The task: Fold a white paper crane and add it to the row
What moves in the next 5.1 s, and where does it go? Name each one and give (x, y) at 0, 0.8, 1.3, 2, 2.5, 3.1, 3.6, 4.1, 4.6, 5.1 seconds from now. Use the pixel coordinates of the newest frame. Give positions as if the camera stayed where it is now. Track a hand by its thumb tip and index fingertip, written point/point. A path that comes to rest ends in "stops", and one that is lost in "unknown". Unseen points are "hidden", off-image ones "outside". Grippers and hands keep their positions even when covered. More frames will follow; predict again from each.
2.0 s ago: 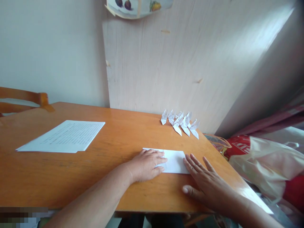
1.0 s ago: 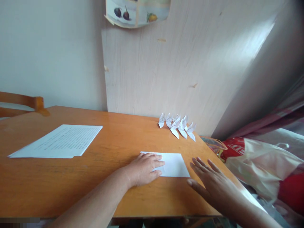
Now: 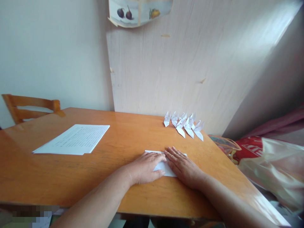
white folded origami paper: (166, 165) (165, 163) (165, 165) (164, 163) (166, 164) (166, 163) (167, 163) (168, 184) (182, 218) outside
left hand: (163, 173)/(168, 162) (184, 200)/(176, 180) (171, 197)/(164, 177) (149, 192)/(145, 176) (165, 168)/(165, 155) (164, 169)/(160, 154) (163, 169)/(161, 154) (166, 196)/(164, 175) outside/(172, 227) outside
right hand: (169, 164)/(165, 154) (169, 163)/(164, 153) (169, 164)/(165, 153) (169, 164)/(165, 154) (169, 164)/(164, 153) (172, 162)/(171, 150) (184, 169)/(182, 156) (188, 222)/(184, 186) outside/(191, 217) outside

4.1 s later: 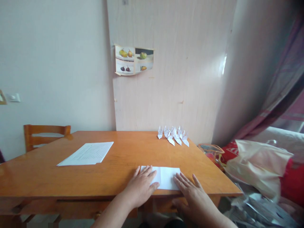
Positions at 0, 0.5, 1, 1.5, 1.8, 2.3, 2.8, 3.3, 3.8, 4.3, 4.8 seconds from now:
white folded origami paper: (161, 177) (167, 189) (167, 210) outside outside outside outside outside outside outside outside
left hand: (159, 184)/(158, 172) (157, 195)/(161, 195) (154, 207)/(156, 216) (162, 220)/outside (156, 215)/(161, 219) (166, 221)/outside (147, 212)/(146, 225) (159, 218)/outside (133, 219)/outside (162, 222)/(161, 223) (151, 218)/outside
right hand: (176, 201)/(173, 178) (187, 202)/(175, 191) (182, 209)/(183, 221) (179, 218)/(179, 227) (181, 217)/(180, 226) (175, 221)/(172, 225) (195, 205)/(192, 213) (172, 221)/(169, 222) (182, 212)/(182, 220) (174, 217)/(174, 223) (176, 213)/(178, 220)

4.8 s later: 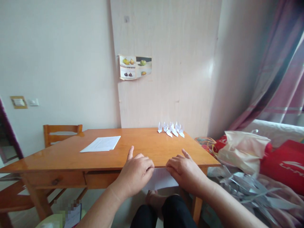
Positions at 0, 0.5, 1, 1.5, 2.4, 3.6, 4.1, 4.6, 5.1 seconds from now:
white folded origami paper: (161, 179) (150, 173) (156, 168) (160, 154) (163, 156) (160, 156) stops
left hand: (152, 168)/(152, 174) (146, 163)/(144, 167) (154, 157)/(153, 159) (154, 149)/(157, 147) (159, 155)/(162, 153) (159, 156)/(161, 150) stops
right hand: (168, 167)/(169, 172) (180, 161)/(179, 166) (169, 153)/(169, 156) (171, 145)/(170, 147) (170, 148)/(169, 145) (167, 161)/(161, 157) (166, 161)/(161, 158) stops

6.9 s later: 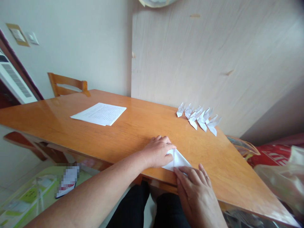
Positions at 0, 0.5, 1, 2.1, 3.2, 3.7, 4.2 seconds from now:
left hand: (171, 156)/(176, 150) (171, 156)/(176, 151) (177, 159)/(176, 146) (179, 165)/(178, 151) stops
right hand: (181, 180)/(172, 172) (179, 182)/(171, 171) (179, 181)/(171, 171) (188, 179)/(178, 172) (188, 155)/(188, 147) (183, 157)/(179, 157) (183, 159)/(178, 156)

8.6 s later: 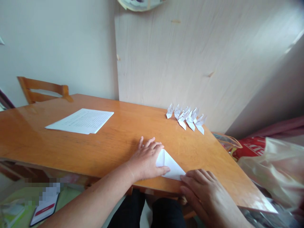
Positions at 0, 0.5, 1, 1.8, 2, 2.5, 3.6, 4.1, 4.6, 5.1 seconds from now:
white folded origami paper: (165, 163) (164, 163) (166, 168) (165, 157) (165, 155) (170, 162) (169, 158) (165, 159) stops
left hand: (169, 172)/(165, 149) (170, 167)/(165, 147) (176, 201)/(173, 168) (153, 141)/(154, 147) (152, 145)/(153, 148) (159, 178)/(153, 188) (162, 157)/(164, 154) (161, 158)/(165, 152) (162, 157)/(163, 148) (160, 157)/(165, 148)
right hand: (184, 188)/(182, 189) (178, 185)/(175, 174) (179, 195)/(177, 179) (190, 175)/(189, 159) (183, 172)/(179, 157) (184, 156)/(179, 153) (182, 148)/(179, 147) (177, 165)/(169, 157) (175, 171)/(167, 163) (175, 171)/(166, 164)

